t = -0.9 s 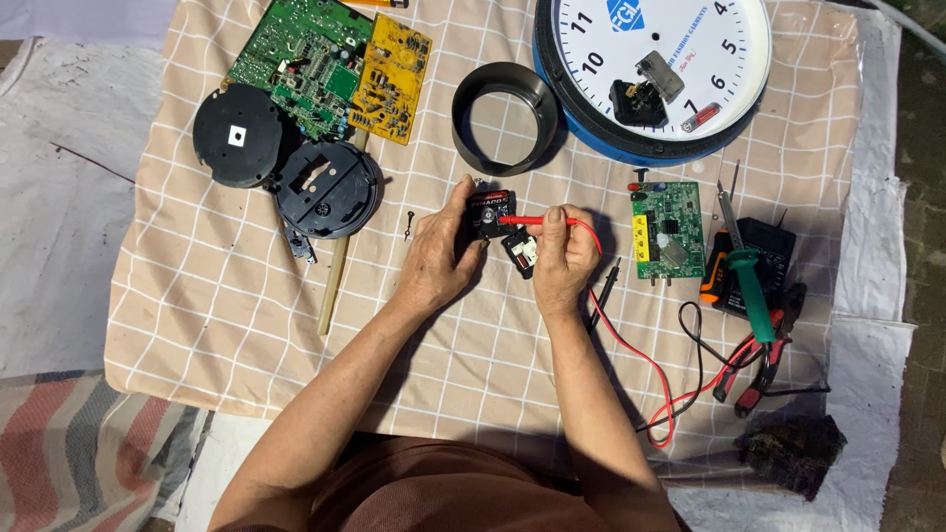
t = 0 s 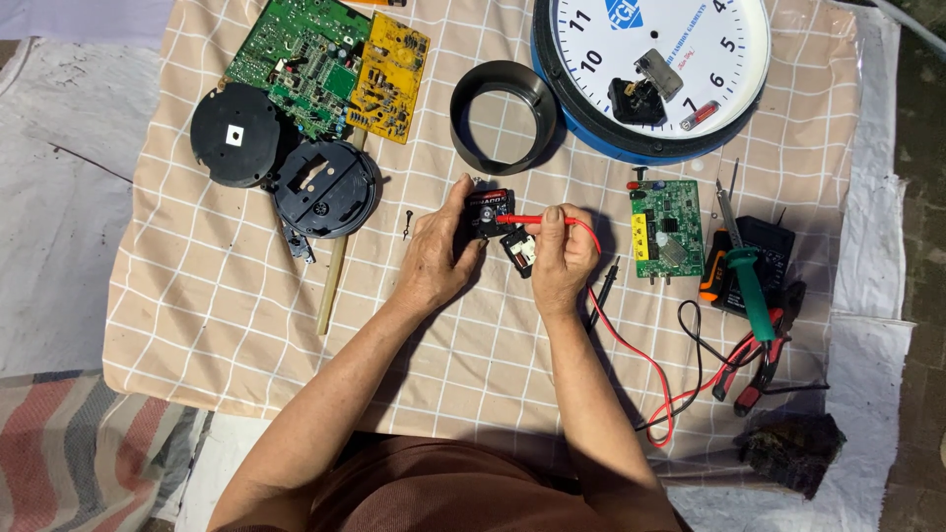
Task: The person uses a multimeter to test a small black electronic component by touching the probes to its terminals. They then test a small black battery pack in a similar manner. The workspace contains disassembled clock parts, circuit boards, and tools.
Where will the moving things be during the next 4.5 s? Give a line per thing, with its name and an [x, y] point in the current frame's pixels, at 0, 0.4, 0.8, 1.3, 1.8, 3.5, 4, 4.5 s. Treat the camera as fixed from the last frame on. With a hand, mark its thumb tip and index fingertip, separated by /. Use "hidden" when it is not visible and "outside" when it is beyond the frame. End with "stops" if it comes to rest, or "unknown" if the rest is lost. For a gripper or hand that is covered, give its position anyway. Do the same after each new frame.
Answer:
red multimeter probe: [529, 220] [525, 219] [525, 218] [529, 217] [576, 200] [580, 192] [580, 207] [580, 207]
right hand: [553, 210]/[545, 213] [546, 210]/[539, 215] [547, 209]/[543, 214] [551, 208]/[545, 213] [602, 198]/[593, 202] [585, 199]/[583, 201] [581, 233]/[584, 228] [577, 406]/[567, 396]

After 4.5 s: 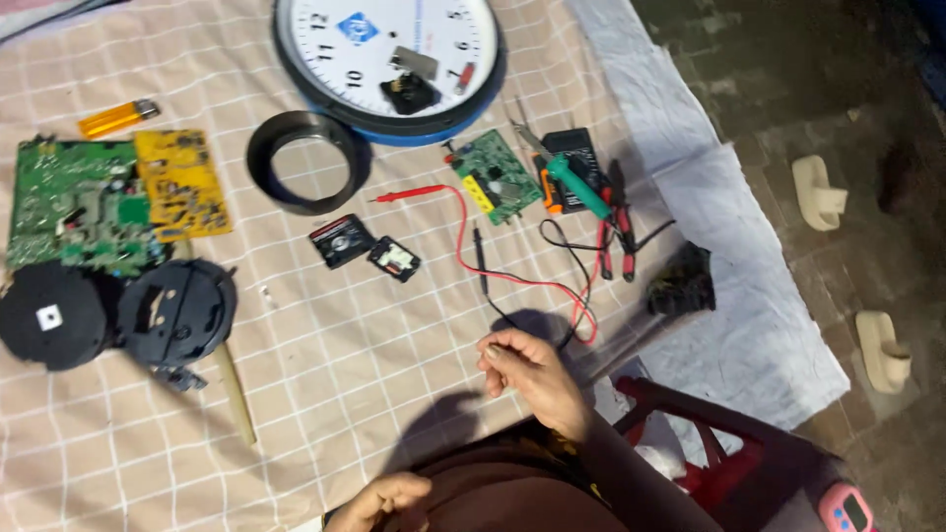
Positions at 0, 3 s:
green-handled soldering iron: [562, 170] [550, 206]
right hand: [491, 350]/[482, 347] [578, 250]/[587, 232]

